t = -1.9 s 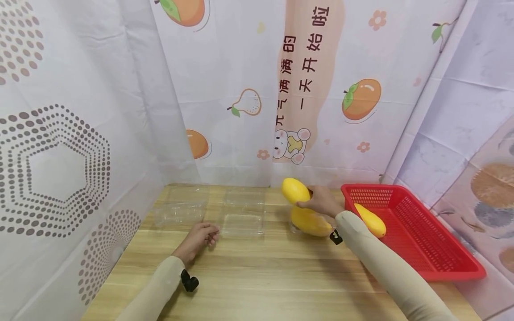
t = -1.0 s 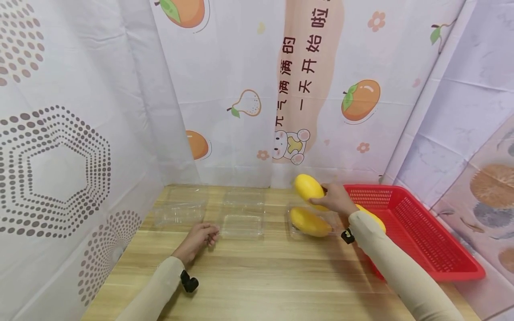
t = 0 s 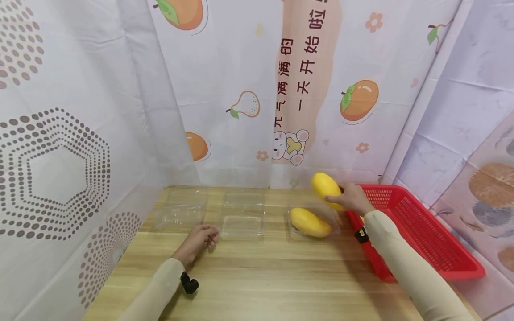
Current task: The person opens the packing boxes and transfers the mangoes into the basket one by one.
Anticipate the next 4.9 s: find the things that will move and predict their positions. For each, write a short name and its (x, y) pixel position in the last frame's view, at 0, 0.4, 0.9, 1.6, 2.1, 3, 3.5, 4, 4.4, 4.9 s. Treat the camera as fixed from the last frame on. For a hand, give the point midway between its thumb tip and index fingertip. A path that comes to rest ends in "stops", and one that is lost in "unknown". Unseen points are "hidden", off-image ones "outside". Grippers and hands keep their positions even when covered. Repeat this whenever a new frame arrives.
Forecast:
yellow mango: (328, 190) (335, 190) (344, 191) (353, 192) (362, 197) (376, 203) (381, 207) (386, 212) (388, 214) (392, 219)
right hand: (329, 198) (336, 197) (344, 199) (354, 198) (363, 202) (381, 212) (387, 215) (392, 219) (393, 221) (397, 226)

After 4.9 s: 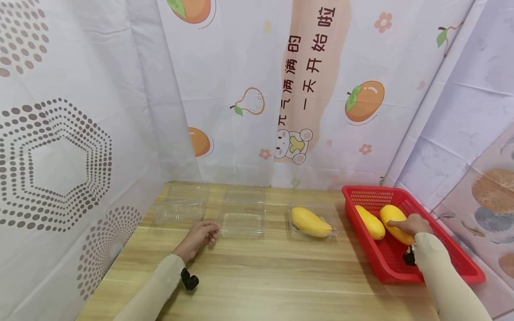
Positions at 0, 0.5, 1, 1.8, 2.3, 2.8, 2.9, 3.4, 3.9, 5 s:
left hand: (216, 231) (216, 231) (216, 230) (216, 231) (216, 231) (222, 234) (224, 234) (236, 239) (249, 243) (274, 243)
right hand: (398, 229) (396, 231) (397, 230) (375, 211) (357, 209) (344, 210) (342, 211) (329, 216) (318, 223) (296, 235)

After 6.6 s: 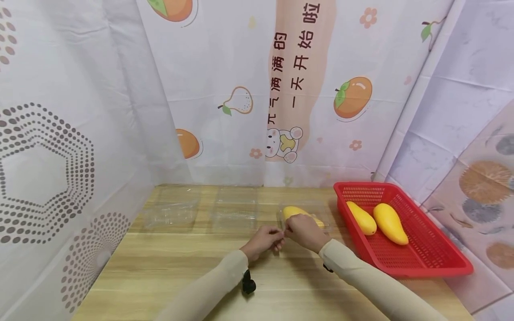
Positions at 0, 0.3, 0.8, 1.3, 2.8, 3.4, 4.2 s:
right hand: (287, 235) (286, 235) (288, 233) (287, 233) (286, 229) (294, 230) (303, 223)

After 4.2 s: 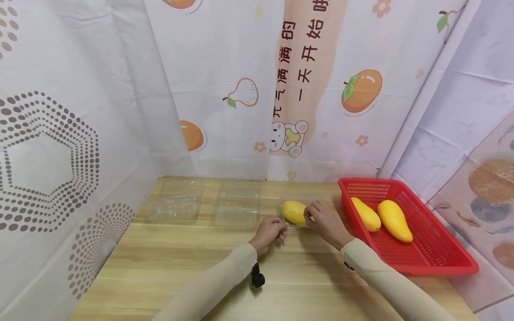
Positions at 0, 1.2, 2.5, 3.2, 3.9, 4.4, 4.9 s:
clear plastic clamshell box: (303, 212) (306, 209) (306, 204) (305, 202) (304, 201) (303, 206) (303, 208)
right hand: (306, 218) (318, 190) (332, 176) (326, 184) (323, 194) (321, 198) (321, 200)

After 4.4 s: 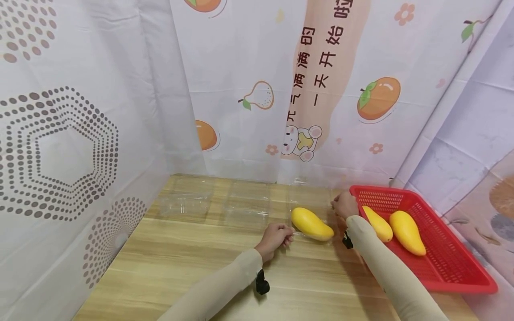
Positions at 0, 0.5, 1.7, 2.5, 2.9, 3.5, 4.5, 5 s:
right hand: (332, 205) (331, 207) (322, 206) (313, 221) (312, 228) stops

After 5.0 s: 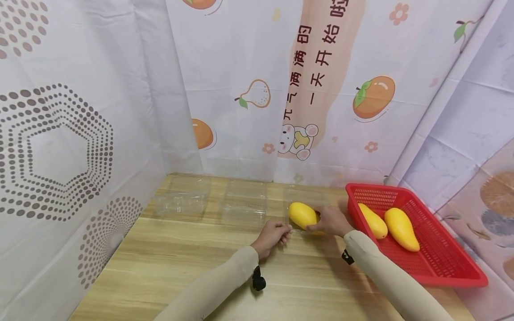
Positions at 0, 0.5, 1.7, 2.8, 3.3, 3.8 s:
yellow mango: (307, 218) (307, 214) (317, 205) (329, 195) (333, 194) (343, 192)
right hand: (308, 225) (309, 221) (318, 214) (330, 203) (335, 203) (342, 200)

